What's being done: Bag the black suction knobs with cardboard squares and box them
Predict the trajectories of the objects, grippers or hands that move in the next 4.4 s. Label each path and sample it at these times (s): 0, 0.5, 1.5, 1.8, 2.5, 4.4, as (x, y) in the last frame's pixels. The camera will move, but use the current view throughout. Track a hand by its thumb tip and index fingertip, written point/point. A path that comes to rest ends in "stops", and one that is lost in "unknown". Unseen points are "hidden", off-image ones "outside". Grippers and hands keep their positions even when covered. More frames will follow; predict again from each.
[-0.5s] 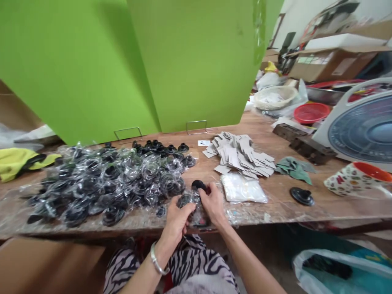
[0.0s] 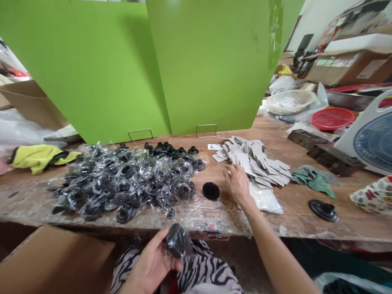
bagged black suction knob: (177, 241) (169, 246) (165, 257) (162, 256) (156, 253) hidden
black suction knob: (211, 191) (211, 191) (211, 191) (211, 191) (202, 206) hidden
cardboard square: hidden (236, 160) hidden hidden (168, 241) hidden
left hand: (174, 227)/(179, 235) (166, 236)/(165, 236) (163, 243)/(163, 243) unknown
right hand: (227, 169)/(226, 166) (239, 169)/(235, 169) (175, 243)/(174, 248) (183, 226)/(184, 224) (199, 210)/(203, 201) unknown

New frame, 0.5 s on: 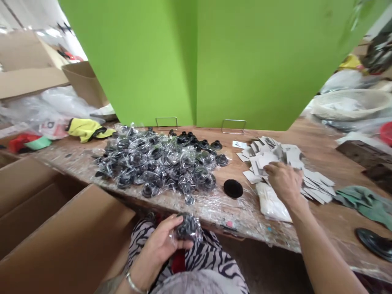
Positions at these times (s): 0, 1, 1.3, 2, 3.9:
bagged black suction knob: (187, 229) (184, 237) (182, 236) (179, 231) hidden
black suction knob: (233, 189) (233, 189) (233, 189) (224, 200) hidden
cardboard square: (267, 162) hidden hidden (190, 224) hidden
right hand: (269, 172)/(263, 171) (194, 228)/(192, 232) (203, 214)/(202, 213) (221, 203)/(225, 195) unknown

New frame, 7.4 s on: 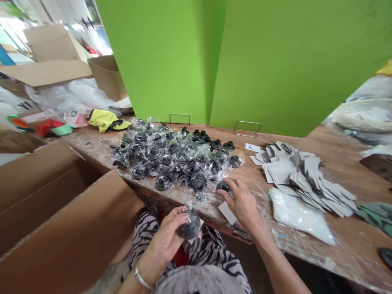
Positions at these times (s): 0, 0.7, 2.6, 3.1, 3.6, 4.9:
cardboard square: (227, 212) (227, 212) (227, 212) (227, 212) (225, 213) (177, 228)
bagged black suction knob: (189, 226) (190, 217) hidden hidden hidden hidden
bagged black suction knob: (224, 189) (199, 221) hidden hidden hidden hidden
left hand: (191, 215)/(187, 210) (181, 220)/(182, 200) unknown
right hand: (217, 193)/(217, 185) (201, 216)/(196, 209) unknown

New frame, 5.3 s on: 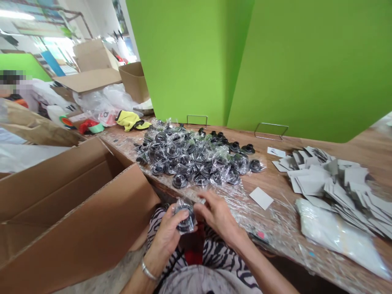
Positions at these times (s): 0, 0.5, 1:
cardboard square: (193, 224) (194, 222) (195, 206)
right hand: (195, 203)/(193, 196) (208, 193)/(205, 188) (236, 155)/(237, 153)

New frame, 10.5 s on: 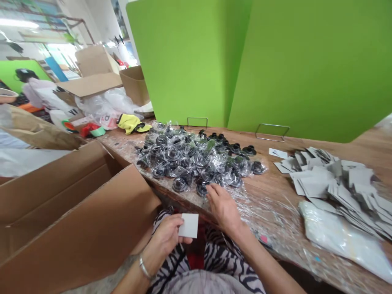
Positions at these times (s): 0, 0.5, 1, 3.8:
bagged black suction knob: (203, 189) (196, 222) (193, 224) hidden
left hand: (189, 221)/(190, 216) (192, 206)/(197, 215) (194, 217)/(194, 218) unknown
right hand: (206, 198)/(202, 195) (204, 224)/(198, 227) (223, 192)/(218, 189) unknown

